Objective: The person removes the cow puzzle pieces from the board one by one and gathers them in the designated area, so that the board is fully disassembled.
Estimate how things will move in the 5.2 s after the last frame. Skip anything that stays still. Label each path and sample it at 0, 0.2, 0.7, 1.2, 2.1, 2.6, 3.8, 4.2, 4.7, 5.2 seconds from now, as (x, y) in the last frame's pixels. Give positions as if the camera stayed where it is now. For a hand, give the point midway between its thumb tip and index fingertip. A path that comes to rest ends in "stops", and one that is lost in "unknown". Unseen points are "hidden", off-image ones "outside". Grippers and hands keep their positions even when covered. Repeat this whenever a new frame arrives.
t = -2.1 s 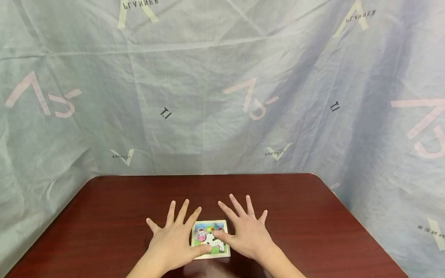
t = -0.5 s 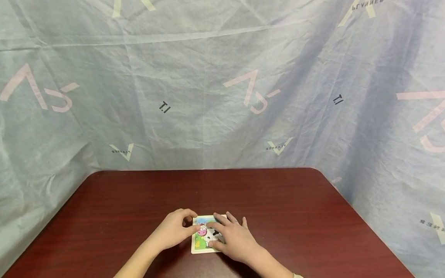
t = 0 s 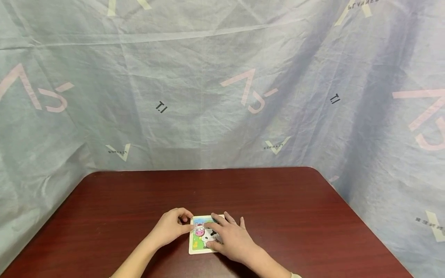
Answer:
blue corner puzzle piece with cow's head: (199, 224) (199, 224) (199, 223) (199, 222) (185, 223) (171, 224) (149, 224) (149, 225) (149, 225) hidden
left hand: (196, 223) (197, 224) (199, 225) (198, 221) (185, 219) (172, 220) (150, 220) (150, 220) (152, 218) (173, 215)

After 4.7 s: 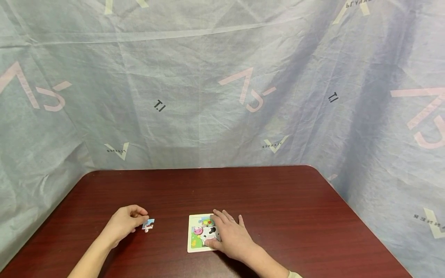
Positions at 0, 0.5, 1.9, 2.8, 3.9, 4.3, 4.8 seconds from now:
left hand: (151, 217) (171, 214) (204, 223) (204, 224) (205, 219) stops

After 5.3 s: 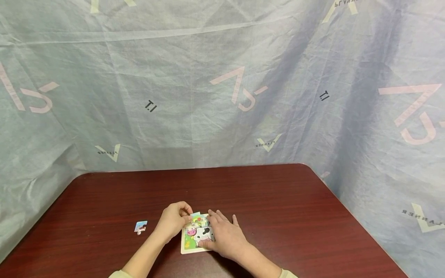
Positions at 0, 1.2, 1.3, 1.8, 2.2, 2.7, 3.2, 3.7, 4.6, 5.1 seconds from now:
puzzle piece with green tree and sky: (195, 219) (164, 223) (162, 224) (157, 225) stops
left hand: (194, 217) (163, 221) (161, 221) (155, 223) (155, 224) (157, 220) (173, 218) (192, 220) (207, 222) (209, 220)

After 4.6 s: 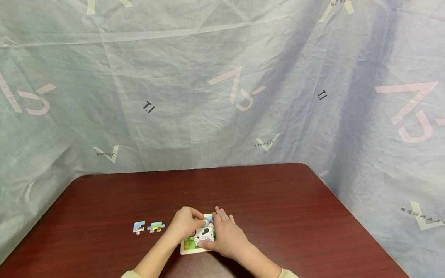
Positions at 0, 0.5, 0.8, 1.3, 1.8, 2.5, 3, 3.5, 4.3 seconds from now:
blue corner puzzle piece with red roof: (209, 220) (209, 220) (209, 220) (209, 220) (209, 220) (209, 219) (203, 219) (191, 219) (171, 221)
left hand: (207, 222) (208, 220) (207, 220) (207, 218) (209, 219) (208, 220) (203, 217) (191, 218) (171, 221)

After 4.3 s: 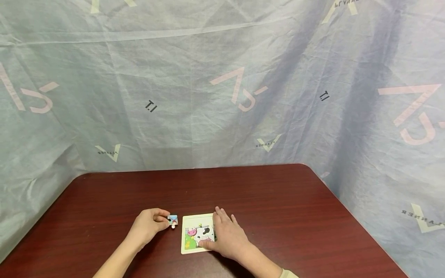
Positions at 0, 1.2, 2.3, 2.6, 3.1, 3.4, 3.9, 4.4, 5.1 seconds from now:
left hand: (172, 220) (167, 223) (184, 227) (188, 230) (190, 233) (190, 233) (190, 231) (189, 229) (186, 224)

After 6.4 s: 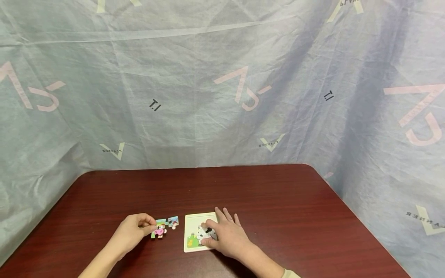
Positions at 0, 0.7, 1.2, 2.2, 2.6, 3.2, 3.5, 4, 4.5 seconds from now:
puzzle piece with pink cow snout: (159, 232) (142, 237) (138, 239) stops
left hand: (158, 227) (142, 231) (138, 234) (141, 230) (149, 226) (178, 224) (189, 225) (199, 227) (203, 231)

